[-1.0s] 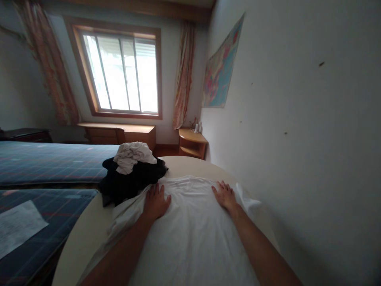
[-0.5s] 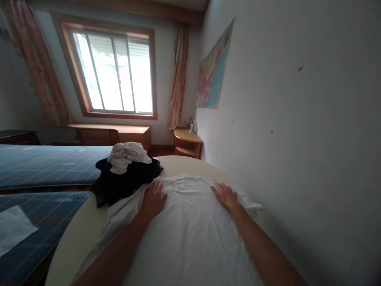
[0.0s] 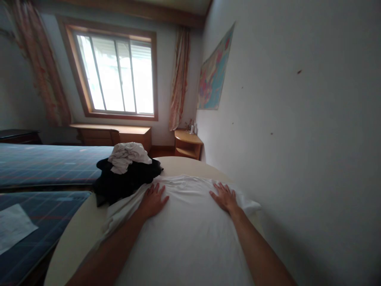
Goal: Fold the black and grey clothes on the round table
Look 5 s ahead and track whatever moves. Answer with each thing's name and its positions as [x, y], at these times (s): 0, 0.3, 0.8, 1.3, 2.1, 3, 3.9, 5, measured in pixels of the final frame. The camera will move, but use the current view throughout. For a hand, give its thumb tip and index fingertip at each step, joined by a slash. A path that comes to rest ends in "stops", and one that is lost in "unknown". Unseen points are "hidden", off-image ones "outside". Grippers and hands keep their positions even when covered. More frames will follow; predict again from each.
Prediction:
left hand: [166, 196]/[164, 187] [166, 196]/[165, 187] [171, 196]/[167, 186] [178, 199]/[179, 188] [180, 205]/[185, 196] stops
right hand: [211, 191]/[215, 183] [210, 192]/[214, 183] [221, 189]/[224, 186] [222, 188]/[220, 180] [230, 192]/[231, 192] [211, 191]/[212, 185] [201, 207]/[201, 197] [200, 205]/[198, 202]

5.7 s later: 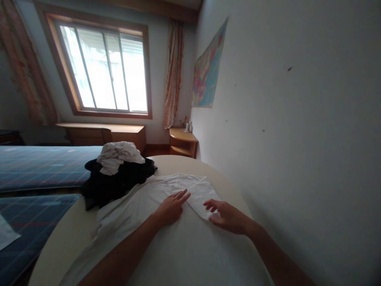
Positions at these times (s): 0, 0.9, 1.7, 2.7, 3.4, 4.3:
right hand: [214, 219]/[205, 206] [232, 213]/[227, 213] [219, 227]/[214, 221] [194, 208]/[195, 198] [196, 186]/[202, 181] [195, 207]/[195, 207]

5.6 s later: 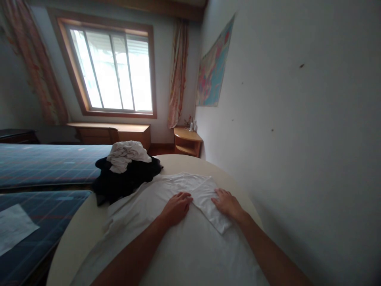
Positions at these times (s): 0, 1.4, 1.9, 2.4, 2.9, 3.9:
light grey T-shirt: [183, 230] [177, 251] [176, 254] [177, 252] [176, 247] [176, 246]
right hand: [214, 198]/[216, 191] [206, 219]/[208, 215] [208, 216]/[206, 214] [206, 214]/[205, 214] [205, 194]/[208, 188] [223, 196]/[226, 198]

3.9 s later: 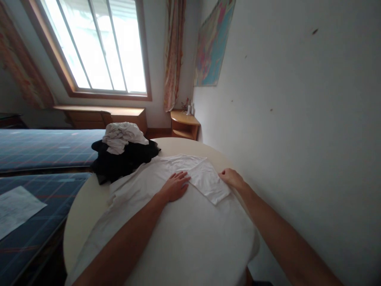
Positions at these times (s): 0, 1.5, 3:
left hand: [186, 185]/[191, 179] [185, 183]/[192, 179] [189, 169]/[190, 165]
right hand: [219, 174]/[221, 176] [213, 189]/[208, 176] [201, 207]/[201, 204]

